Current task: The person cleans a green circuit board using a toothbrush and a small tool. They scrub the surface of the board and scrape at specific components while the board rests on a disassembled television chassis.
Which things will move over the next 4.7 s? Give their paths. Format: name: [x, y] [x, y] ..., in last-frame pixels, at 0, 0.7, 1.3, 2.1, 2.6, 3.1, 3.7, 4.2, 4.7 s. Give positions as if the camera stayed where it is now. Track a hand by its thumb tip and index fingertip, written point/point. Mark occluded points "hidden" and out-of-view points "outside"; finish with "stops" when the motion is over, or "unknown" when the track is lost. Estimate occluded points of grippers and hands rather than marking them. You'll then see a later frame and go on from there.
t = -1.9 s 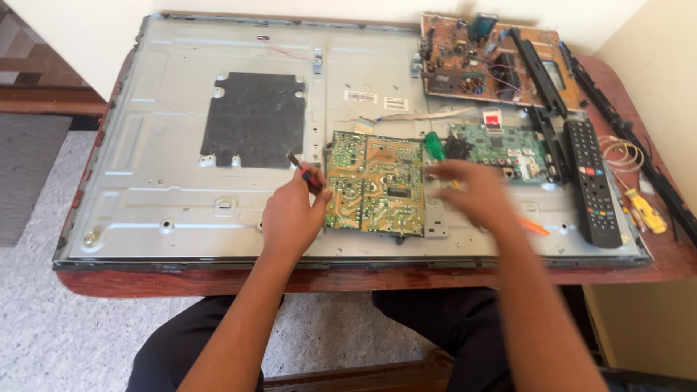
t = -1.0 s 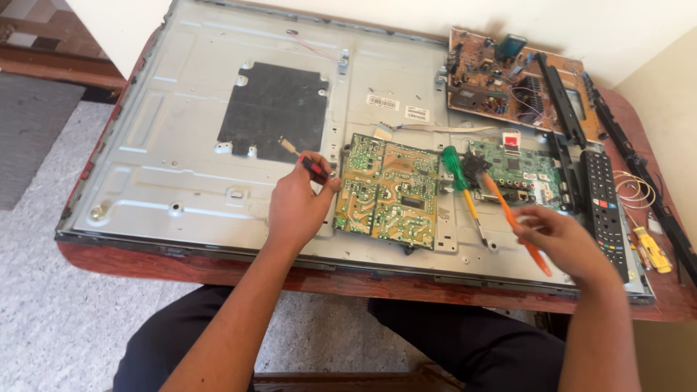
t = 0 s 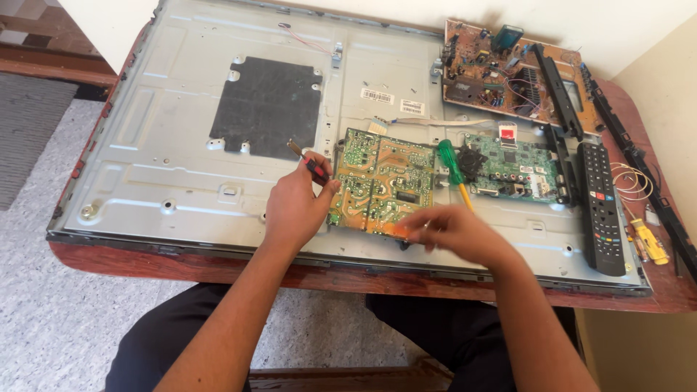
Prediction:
orange toothbrush: [399, 230] [392, 224] [399, 192] [395, 196] [395, 194] [394, 193] [396, 192] [393, 192] [414, 197]
small red and black scraping tool: [313, 167] [314, 170] [328, 187] [358, 187] [354, 184] [353, 193] [351, 197] [350, 193] [312, 177]
left hand: [337, 181]/[324, 174] [336, 184]/[324, 177] [344, 197]/[339, 194] [362, 193]/[357, 192] [361, 188]/[353, 186] [358, 194]/[355, 196] [352, 203]/[348, 206] [353, 201]/[350, 199] [330, 187]/[326, 183]
right hand: [405, 241]/[395, 231] [405, 232]/[393, 223] [406, 208]/[401, 196] [388, 207]/[389, 188] [384, 209]/[388, 187] [384, 210]/[387, 187] [383, 209]/[387, 187] [383, 210]/[388, 188] [414, 210]/[403, 189]

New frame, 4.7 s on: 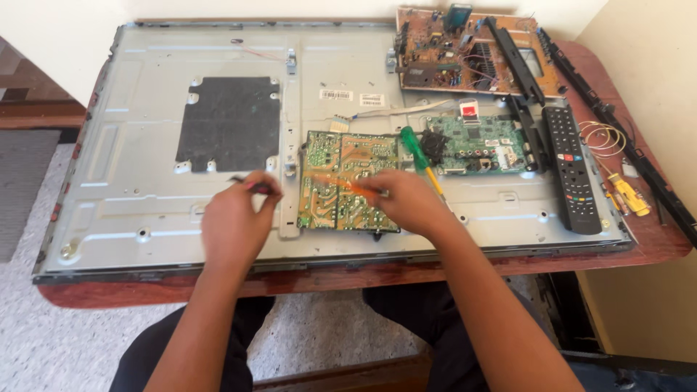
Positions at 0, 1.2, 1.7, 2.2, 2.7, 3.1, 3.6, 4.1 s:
orange toothbrush: [362, 189] [345, 190] [348, 192] [348, 190] [347, 191] [346, 191] [344, 193] [343, 197]
small red and black scraping tool: [258, 186] [274, 180] [279, 183] [292, 185] [300, 180] [301, 180] [299, 178] [294, 184]
left hand: [278, 194]/[274, 190] [294, 189]/[290, 185] [294, 191]/[290, 186] [301, 191]/[299, 189] [302, 189]/[301, 191] [304, 188]/[301, 189] [303, 181]/[301, 184] [302, 191]/[290, 195]
right hand: [369, 202]/[355, 183] [363, 197]/[342, 187] [364, 198]/[350, 186] [360, 198]/[347, 183] [358, 198]/[342, 183] [358, 198]/[341, 183] [357, 198]/[339, 186] [355, 201]/[339, 189]

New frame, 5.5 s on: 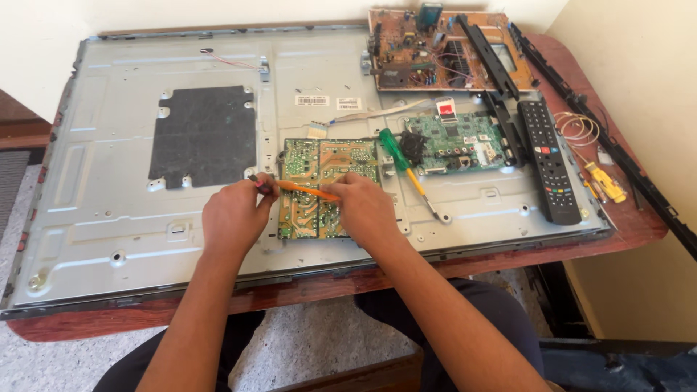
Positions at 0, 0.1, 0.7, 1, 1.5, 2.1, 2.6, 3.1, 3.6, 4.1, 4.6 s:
orange toothbrush: [325, 195] [324, 196] [325, 196] [325, 196] [326, 197] [325, 198] [325, 196] [327, 196] [326, 196] [325, 197] [320, 225]
small red and black scraping tool: [262, 186] [268, 188] [275, 186] [275, 187] [278, 186] [276, 192] [276, 190] [273, 188] [272, 187] [237, 173] [245, 175]
left hand: [273, 196]/[269, 195] [279, 197]/[277, 196] [279, 193]/[276, 199] [278, 196]/[278, 200] [282, 192]/[279, 196] [280, 202]/[280, 202] [281, 198]/[277, 200] [280, 201]/[278, 202] [277, 200]/[274, 201] [253, 181]/[249, 180] [265, 184]/[263, 182]
right hand: [339, 201]/[323, 189] [340, 201]/[323, 190] [338, 200]/[321, 189] [337, 201]/[321, 189] [338, 201]/[321, 189] [340, 201]/[322, 190] [338, 202]/[322, 191] [339, 201]/[322, 190] [340, 201]/[322, 190] [340, 202]/[326, 192] [333, 227]/[316, 225]

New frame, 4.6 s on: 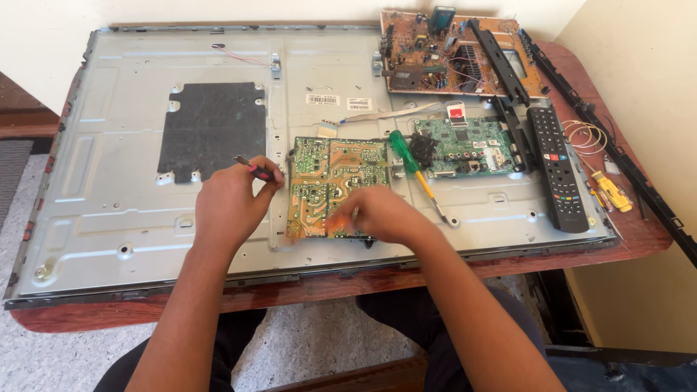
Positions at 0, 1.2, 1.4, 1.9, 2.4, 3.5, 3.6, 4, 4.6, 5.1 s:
orange toothbrush: [330, 223] [336, 191] stops
small red and black scraping tool: [259, 171] [281, 186] [283, 186] [285, 189] [285, 191] [293, 184] [288, 186] [294, 185] [290, 184] [295, 181]
left hand: [278, 180]/[276, 178] [288, 200]/[285, 201] [290, 192]/[284, 194] [293, 200]/[285, 202] [292, 204]/[289, 203] [296, 187]/[294, 191] [294, 195]/[288, 199] [299, 191]/[296, 193] [294, 191]/[288, 194] [296, 187]/[293, 189]
right hand: [344, 226]/[326, 223] [350, 201]/[336, 187] stops

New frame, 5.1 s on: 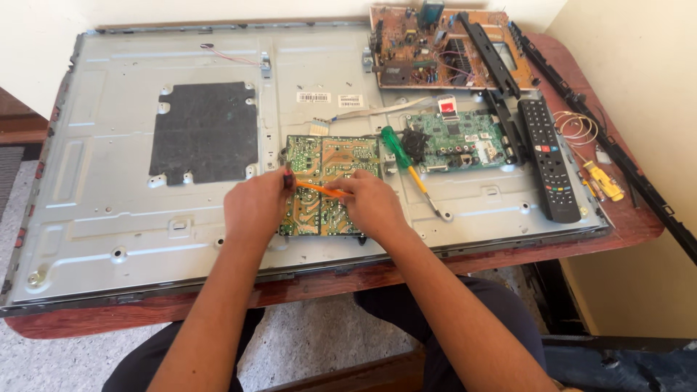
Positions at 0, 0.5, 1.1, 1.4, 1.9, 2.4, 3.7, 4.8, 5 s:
orange toothbrush: [332, 193] [332, 192] [328, 188] [321, 215] [335, 181] [332, 207] [330, 179] stops
small red and black scraping tool: [289, 180] [288, 181] [262, 176] [258, 170] [263, 177] [264, 182] [283, 183] stops
left hand: [290, 186]/[287, 188] [289, 185]/[284, 187] [271, 182]/[261, 184] [269, 179]/[268, 178] [276, 188]/[275, 188] [276, 191]/[275, 191] [286, 189]/[283, 192] [291, 185]/[281, 188] [291, 190]/[284, 193]
right hand: [344, 200]/[329, 188] [341, 199]/[327, 188] [342, 197]/[329, 185] [340, 215]/[321, 209] [353, 189]/[339, 178] [343, 210]/[328, 207] [341, 190]/[330, 169] stops

